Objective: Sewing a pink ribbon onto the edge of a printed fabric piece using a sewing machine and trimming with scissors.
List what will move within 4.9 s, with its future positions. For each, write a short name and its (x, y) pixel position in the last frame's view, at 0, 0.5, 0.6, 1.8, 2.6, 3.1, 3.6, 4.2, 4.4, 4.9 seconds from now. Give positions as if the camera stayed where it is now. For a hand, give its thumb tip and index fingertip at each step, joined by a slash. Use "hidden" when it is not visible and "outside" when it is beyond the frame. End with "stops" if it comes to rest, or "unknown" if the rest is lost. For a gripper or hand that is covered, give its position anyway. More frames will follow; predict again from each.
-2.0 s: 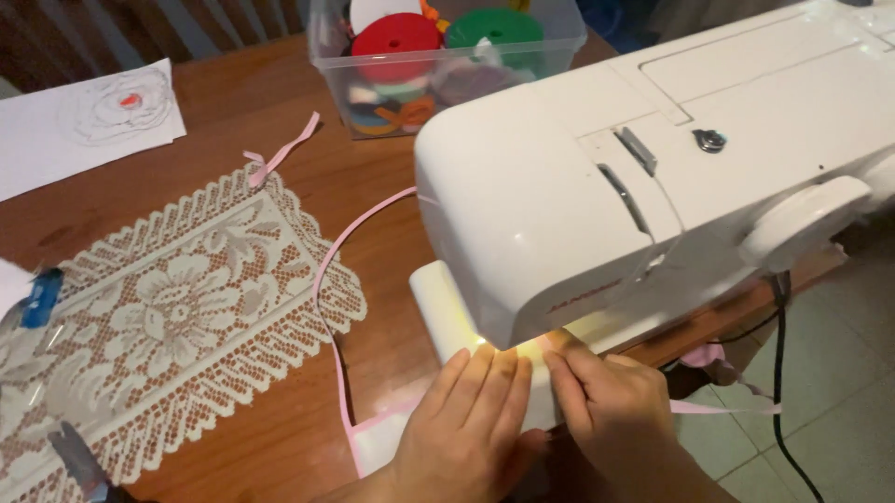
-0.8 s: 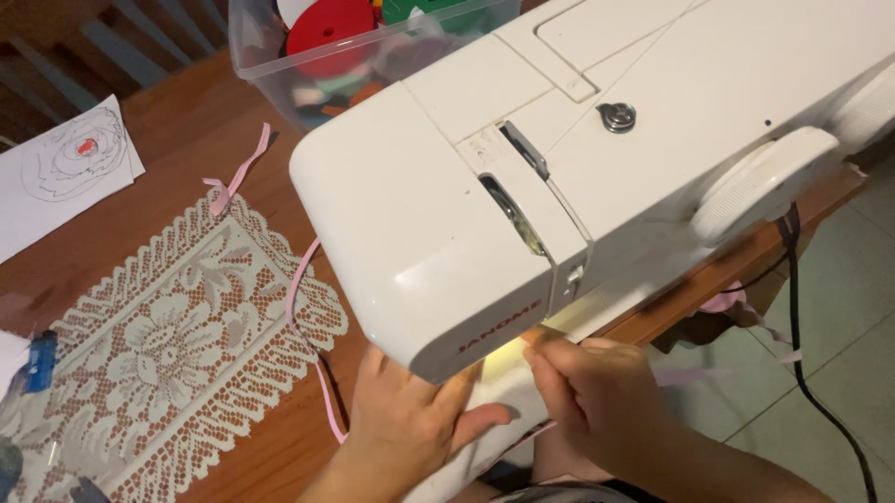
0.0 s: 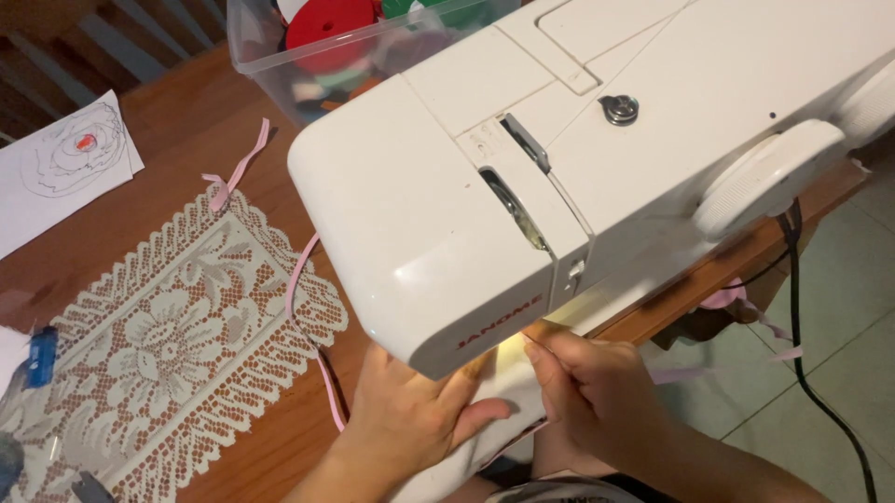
white printed bib with pink trim: (509, 391) (507, 396) (506, 396) (496, 389) (521, 392) (514, 399) (527, 395) (524, 391) (530, 394) (536, 396)
long pink ribbon: (685, 374) (678, 375) (680, 373) (706, 361) (714, 367) (697, 371) (656, 343) stops
left hand: (513, 410)/(489, 347) (508, 418)/(487, 353) (509, 423)/(481, 356) (489, 412)/(474, 334) (526, 440)/(503, 352) (525, 432)/(513, 349) (525, 461)/(516, 344) (525, 444)/(498, 334) (543, 445)/(518, 334) (548, 456)/(526, 344)
right hand: (534, 353)/(557, 388) (536, 360)/(537, 368) (536, 359)/(546, 376) (538, 357)/(525, 345) (558, 357)/(545, 330) (548, 374)/(529, 335) (695, 277)/(747, 234) (699, 260)/(806, 221) stops

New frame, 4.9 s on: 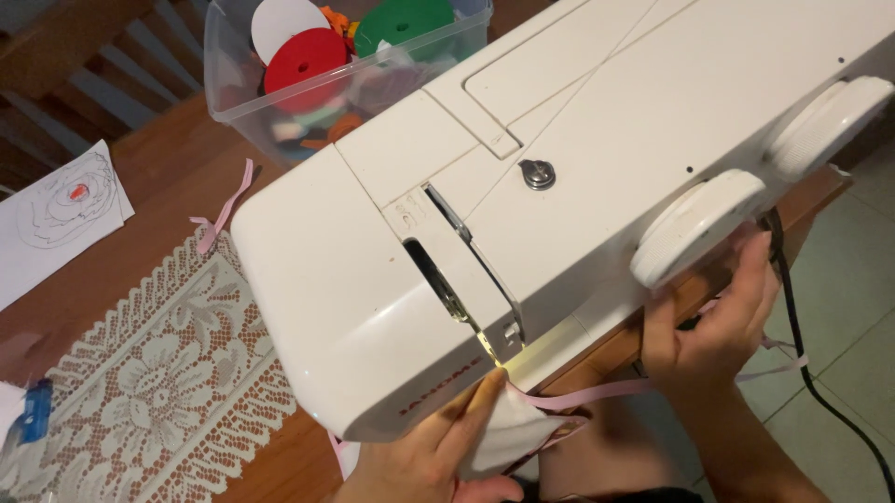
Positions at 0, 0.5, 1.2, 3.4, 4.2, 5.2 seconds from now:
white printed bib with pink trim: (509, 430) (494, 430) (486, 428) (471, 442) (485, 431) (477, 427)
long pink ribbon: (622, 388) (683, 383) (660, 400) (662, 403) (663, 403) (663, 393)
left hand: (522, 493)/(497, 378) (513, 482)/(487, 369) (502, 478)/(472, 374) (455, 426)/(443, 411) (508, 457)/(483, 371) (494, 442)/(462, 365)
right hand: (665, 279)/(762, 240) (536, 393)/(537, 366) (528, 402)/(507, 363) (518, 394)/(522, 409) (525, 419)/(501, 373) (516, 389)/(515, 407)

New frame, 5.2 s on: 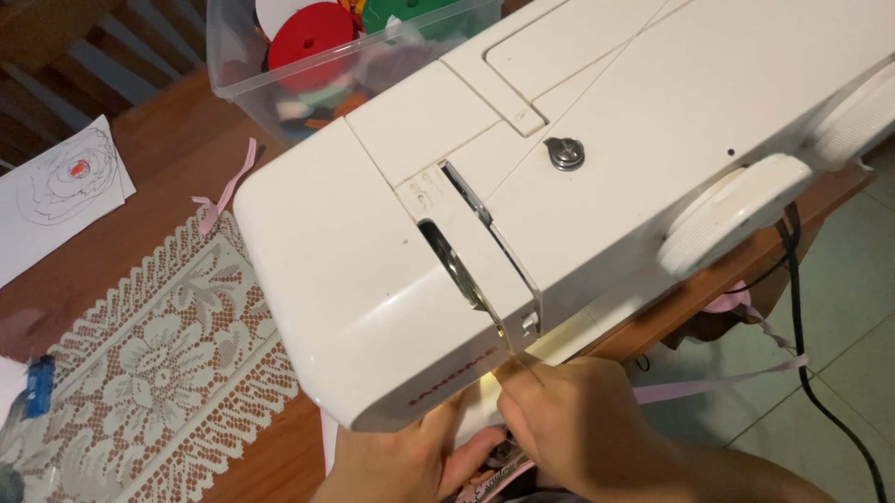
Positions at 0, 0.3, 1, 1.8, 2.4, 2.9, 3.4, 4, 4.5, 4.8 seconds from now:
white printed bib with pink trim: (478, 419) (400, 441) (426, 442) (428, 428) (428, 428) (408, 464) (401, 459) (382, 479) stops
scissors with black and red handles: hidden hidden outside outside outside (605, 489) (651, 325) (619, 302) (598, 316) (587, 320)
long pink ribbon: (671, 391) (670, 387) (699, 417) (563, 361) (662, 399) (662, 399) (650, 388) (628, 370) (631, 394) (632, 394)
left hand: (496, 435)/(465, 357) (547, 492)/(537, 502) outside outside outside/(432, 479) (504, 453)/(525, 414) (532, 426)/(528, 400) (507, 382)/(496, 355) (522, 401)/(518, 384) (515, 398)/(519, 384)
right hand: (520, 382)/(518, 400) (523, 408)/(537, 418) (551, 395)/(535, 348) (596, 441)/(562, 418) outside (633, 485)/(602, 462) (716, 300)/(708, 259) (684, 303)/(678, 269) (683, 295)/(664, 250) (661, 282)/(643, 244)

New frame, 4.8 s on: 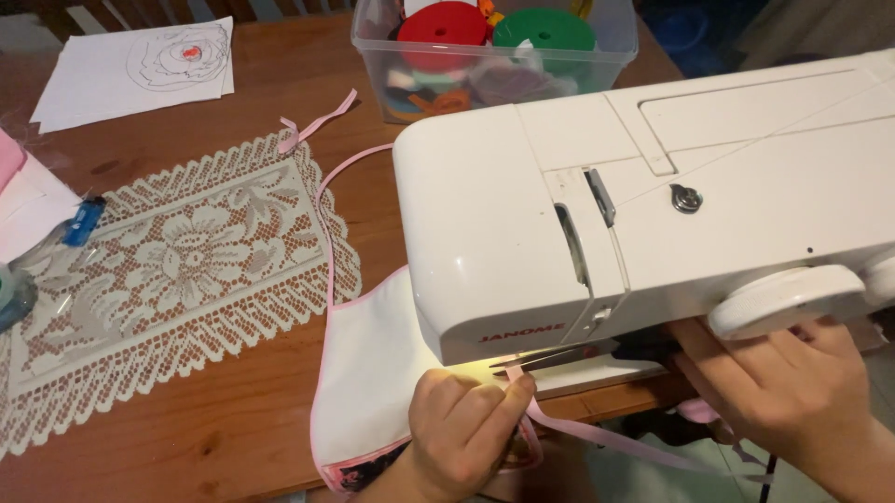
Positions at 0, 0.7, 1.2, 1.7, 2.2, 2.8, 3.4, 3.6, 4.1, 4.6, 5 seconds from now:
white printed bib with pink trim: (397, 380) (397, 380) (397, 380) (397, 380) (397, 380) (413, 398) (432, 401) (442, 400) (474, 405) (486, 402) (491, 399)
scissors with black and red handles: (604, 348) (604, 352) (559, 448) (256, 370) (195, 363) stops
long pink ribbon: (604, 437) (610, 446) (672, 464) (734, 482) stops
left hand: (516, 389)/(525, 378) (510, 392)/(526, 382) (534, 475)/(544, 437) (242, 370)/(258, 371) (312, 350)/(296, 314) (490, 407)/(494, 359) (490, 416)/(501, 361) (489, 416)/(495, 361) (484, 439)/(503, 362) (484, 462)/(503, 363) (476, 466)/(504, 356)
right hand: (674, 346)/(671, 308) (663, 352)/(673, 332) (618, 462)/(620, 432) outside (538, 355)/(541, 336) (529, 363)/(534, 355) (519, 368)/(545, 366) (522, 371)/(547, 369) (528, 381)/(553, 399) (523, 381)/(529, 375) (516, 378)/(525, 378)

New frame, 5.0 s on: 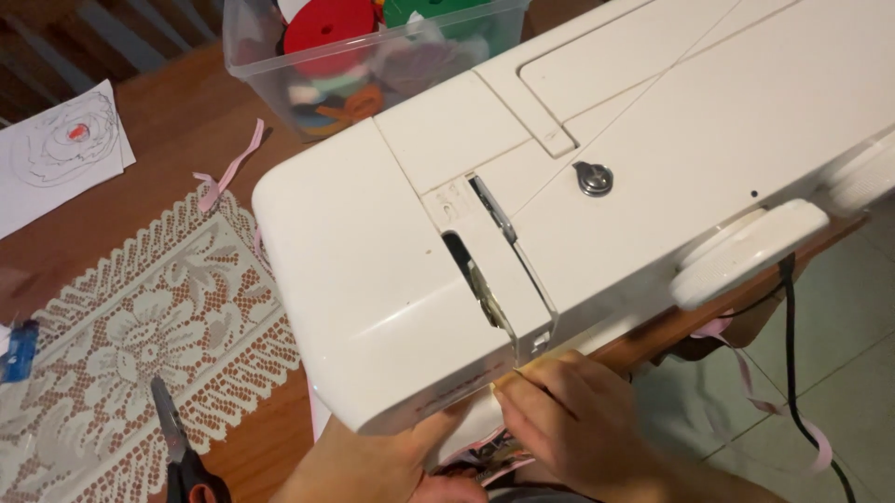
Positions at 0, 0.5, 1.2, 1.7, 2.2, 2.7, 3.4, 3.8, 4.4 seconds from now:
white printed bib with pink trim: (468, 433) (459, 436) (438, 452) (479, 432) (488, 431) (495, 431) (494, 432) (441, 453) (419, 414)
left hand: outside/(478, 371) (476, 495)/(471, 371) (438, 419)/(412, 354) (483, 495)/(488, 376) (490, 485)/(488, 375) (487, 477)/(486, 379) (492, 478)/(478, 369) (360, 401)/(331, 376) (338, 429)/(326, 396)
right hand: (498, 389)/(506, 386) (495, 384)/(504, 395) (485, 394)/(500, 391) (546, 375)/(544, 364) (696, 289)/(764, 248) (696, 306)/(749, 251) (695, 300)/(781, 254) (689, 320)/(785, 283) (571, 304)/(574, 301)

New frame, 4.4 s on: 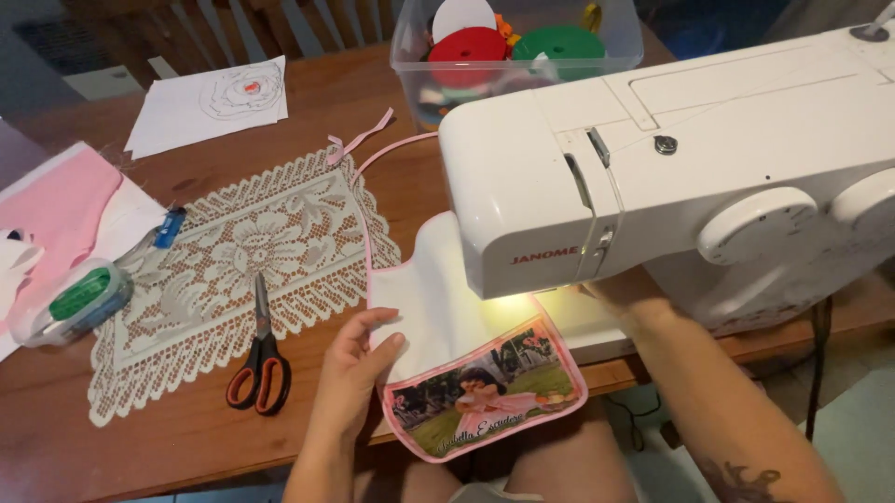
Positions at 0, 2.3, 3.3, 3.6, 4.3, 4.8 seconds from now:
white printed bib with pink trim: (461, 349) (288, 323) (296, 293) (329, 319) (335, 350) (356, 372)
scissors with black and red handles: (263, 349) hidden (335, 382) (396, 458) (527, 435) (521, 353)
left hand: (398, 338)/(394, 314) (207, 287)/(196, 255) (234, 243)/(237, 207) (265, 278)/(268, 252) (431, 323)/(433, 322) (429, 312)/(436, 307)

